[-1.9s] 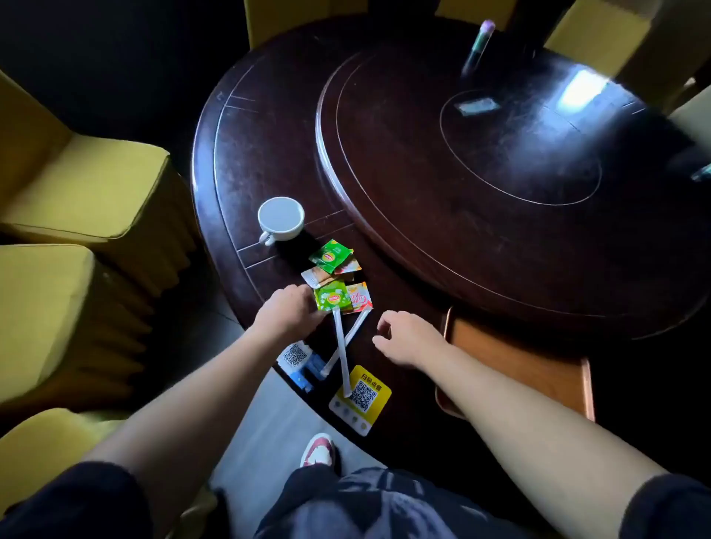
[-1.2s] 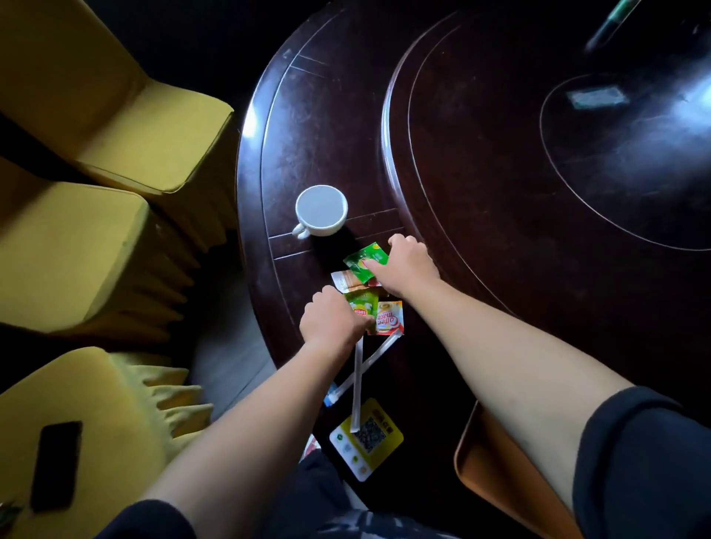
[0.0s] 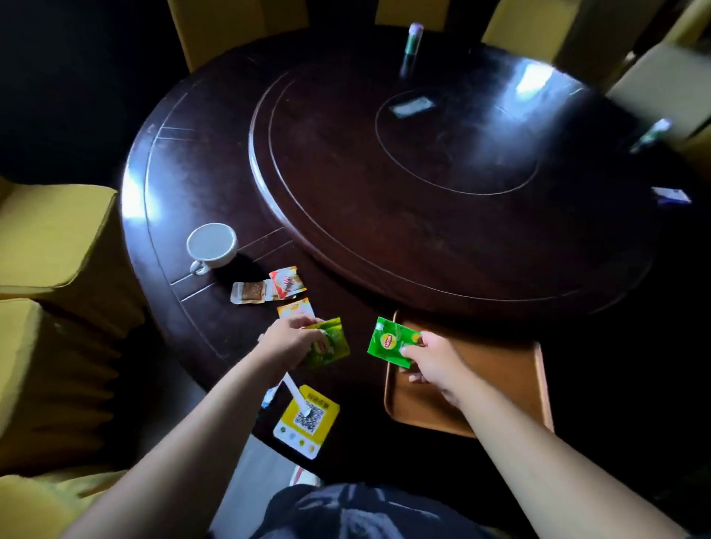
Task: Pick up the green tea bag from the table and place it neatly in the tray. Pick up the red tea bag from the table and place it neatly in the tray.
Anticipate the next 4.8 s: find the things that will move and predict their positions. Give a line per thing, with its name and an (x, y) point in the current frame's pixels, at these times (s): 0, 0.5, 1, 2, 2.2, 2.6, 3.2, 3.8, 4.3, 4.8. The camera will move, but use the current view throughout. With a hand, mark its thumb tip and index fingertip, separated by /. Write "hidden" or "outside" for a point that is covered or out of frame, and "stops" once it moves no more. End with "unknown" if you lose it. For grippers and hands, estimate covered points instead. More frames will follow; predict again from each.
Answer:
light green tea bag: (327, 342) (424, 367) (428, 351) (420, 330) stops
dark green tea bag: (392, 341) (470, 372) (460, 368) (445, 340) (445, 340) (448, 339) stops
red and white packet: (295, 310) (295, 310) (295, 310) (295, 310) (295, 310) (295, 310) (295, 310) (297, 312) (279, 295) (361, 326)
red and white packet: (287, 281) (287, 281) (287, 281) (287, 281) (287, 281) (287, 281) (287, 281) (284, 283) (300, 282) (405, 331)
left hand: (328, 339)/(327, 330) (424, 354)/(428, 348) (432, 373)/(419, 350) (412, 348)/(421, 339) (410, 348)/(417, 341) (409, 351)/(401, 341) (290, 327)/(276, 323) (305, 319)/(280, 304) (274, 299)/(274, 305) (356, 331)/(352, 341)
right hand: (404, 351)/(401, 346) (472, 388)/(468, 387) (471, 384)/(476, 373) (449, 352)/(449, 333) (449, 349)/(450, 332) (447, 352)/(449, 343) (337, 327)/(343, 327) (287, 287)/(278, 262) (303, 276)/(302, 273) (413, 329)/(415, 332)

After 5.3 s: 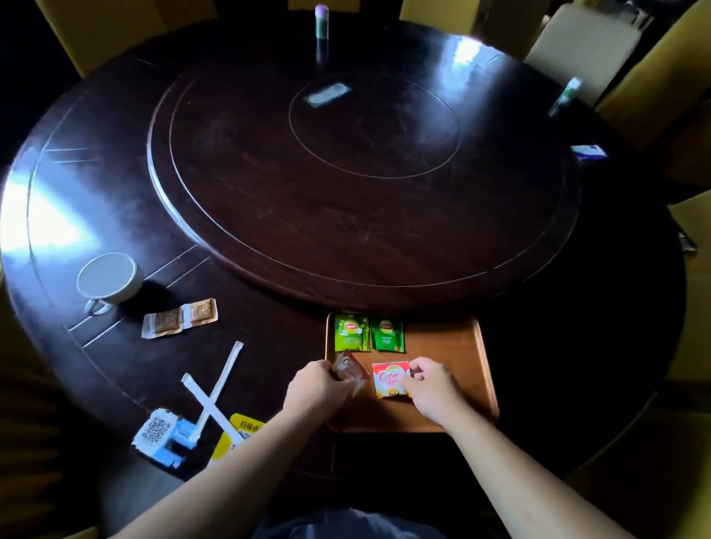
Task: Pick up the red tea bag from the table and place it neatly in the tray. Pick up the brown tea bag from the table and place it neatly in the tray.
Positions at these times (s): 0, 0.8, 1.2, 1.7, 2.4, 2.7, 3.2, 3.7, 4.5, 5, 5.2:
red and white packet: (391, 379) (386, 375) (387, 365) (387, 366) hidden hidden hidden hidden hidden (392, 367) (392, 367)
dark brown sachet: (163, 322) (163, 322) (163, 322) (163, 322) (163, 322) (163, 322) (178, 321) (190, 324) (312, 361) (356, 407) (354, 408)
light brown sachet: (200, 313) (200, 313) (200, 313) (200, 313) (200, 313) (200, 313) (202, 326) (209, 318) (381, 372) (396, 405) (394, 405)
left hand: (355, 380)/(341, 383) (359, 394)/(359, 387) (366, 383)/(365, 373) (359, 384)/(350, 376) (179, 364)/(169, 363) (156, 336)/(134, 338) (163, 327)/(148, 314) (168, 327)/(172, 321) (306, 349)/(306, 354) (352, 401)/(350, 391) (351, 415)/(349, 396)
right hand: (401, 377)/(404, 377) (391, 386)/(386, 370) (392, 376)/(390, 361) (388, 374)/(390, 364) (260, 355)/(269, 352) (210, 331)/(216, 320) (196, 322)/(198, 305) (204, 328)/(213, 318) (383, 380)/(390, 383) (400, 414)/(407, 413) (406, 412)/(409, 398)

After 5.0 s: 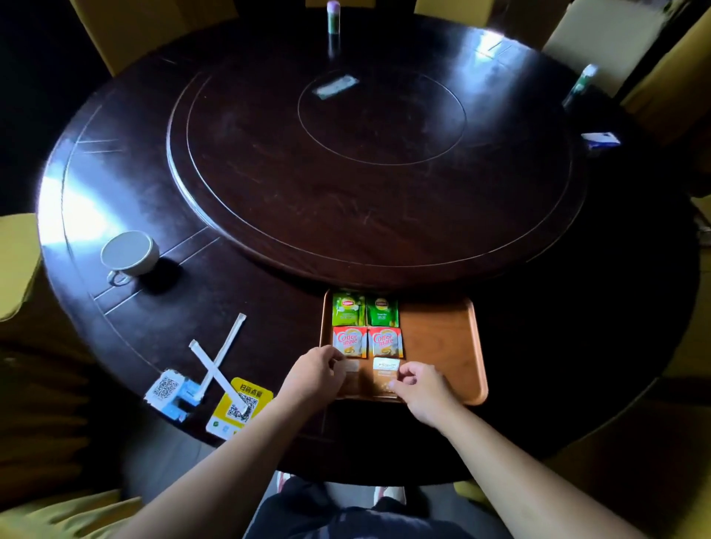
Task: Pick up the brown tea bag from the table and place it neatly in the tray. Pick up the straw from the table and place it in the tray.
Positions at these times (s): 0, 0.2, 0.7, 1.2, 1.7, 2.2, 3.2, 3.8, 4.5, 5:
white paper-wrapped straw: (220, 378) (220, 378) (220, 378) (220, 378) (220, 378) (211, 362) (237, 372) (379, 326) (425, 346) (423, 346)
white paper-wrapped straw: (220, 357) (220, 357) (220, 357) (220, 357) (220, 357) (222, 354) (237, 360) (425, 330) (456, 352) (450, 349)
left hand: (342, 369)/(342, 361) (341, 382)/(340, 365) (369, 409)/(367, 371) (344, 400)/(339, 387) (230, 380)/(202, 377) (205, 367)/(198, 373) (224, 372)/(222, 376) (396, 328)/(389, 332) (432, 348)/(426, 327) (435, 372)/(431, 328)
right hand: (388, 384)/(395, 383) (394, 382)/(397, 370) (392, 388)/(380, 373) (376, 375)/(374, 366) (263, 378)/(264, 359) (233, 354)/(225, 343) (267, 361)/(256, 357) (433, 342)/(439, 346) (461, 354)/(461, 348) (448, 363)/(447, 327)

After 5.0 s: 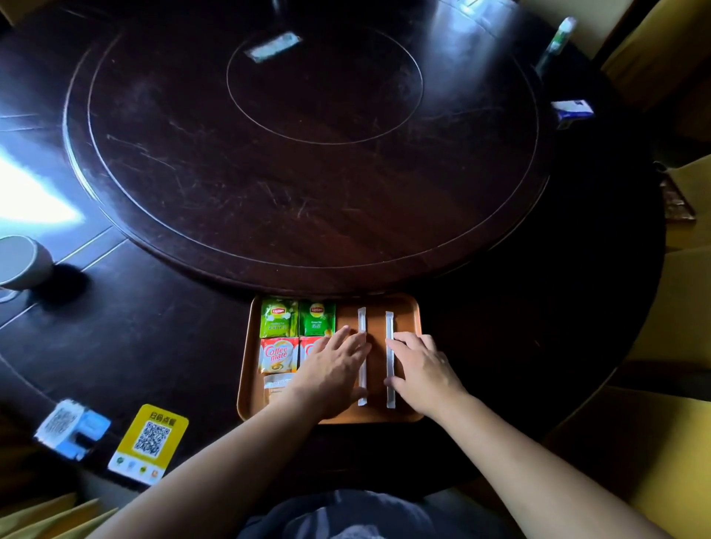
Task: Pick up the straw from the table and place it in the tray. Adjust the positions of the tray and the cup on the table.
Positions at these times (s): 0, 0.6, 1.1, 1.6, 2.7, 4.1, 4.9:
white paper-wrapped straw: (362, 356) (364, 353) (342, 215) stops
white paper-wrapped straw: (390, 359) (389, 355) (363, 215) stops
orange-brown rectangular tray: (331, 358) (331, 358) (331, 358) (334, 359) (303, 278) (312, 215) (312, 215)
left hand: (370, 388)/(370, 337) (372, 378)/(373, 337) (292, 352)/(281, 330) (250, 359)/(252, 342) (219, 273)/(218, 267) (207, 266)/(203, 265) outside
right hand: (386, 376)/(388, 335) (385, 371)/(387, 331) (409, 362)/(410, 332) (419, 360)/(423, 341) (381, 270)/(388, 261) (334, 241)/(347, 231) (166, 287)/(174, 260)

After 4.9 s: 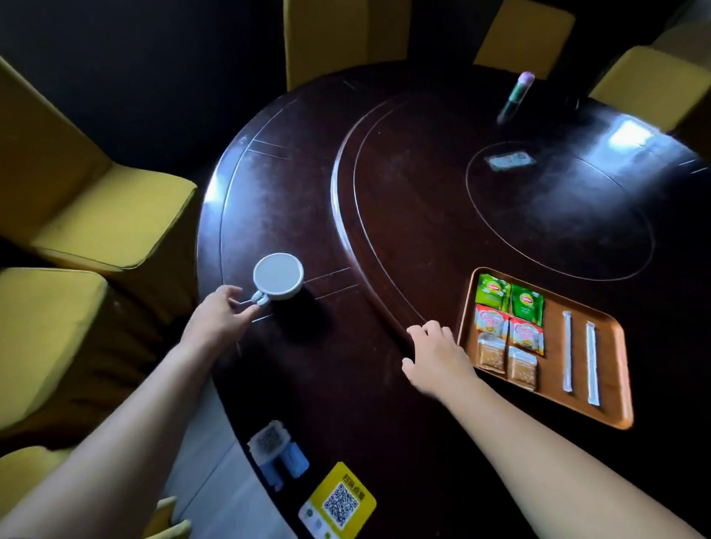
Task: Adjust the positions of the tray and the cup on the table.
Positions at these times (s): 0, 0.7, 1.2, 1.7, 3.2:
white cup with handle: (278, 277) (312, 275) (415, 275) (439, 284) (446, 282)
left hand: (263, 306)/(242, 295) (292, 290)/(284, 298) (394, 281)/(384, 286) (417, 286)/(411, 288) (434, 322)/(424, 275)
right hand: (404, 358)/(411, 333) (409, 369)/(413, 338) (432, 395)/(432, 346) (429, 393)/(433, 345) (432, 402)/(436, 356)

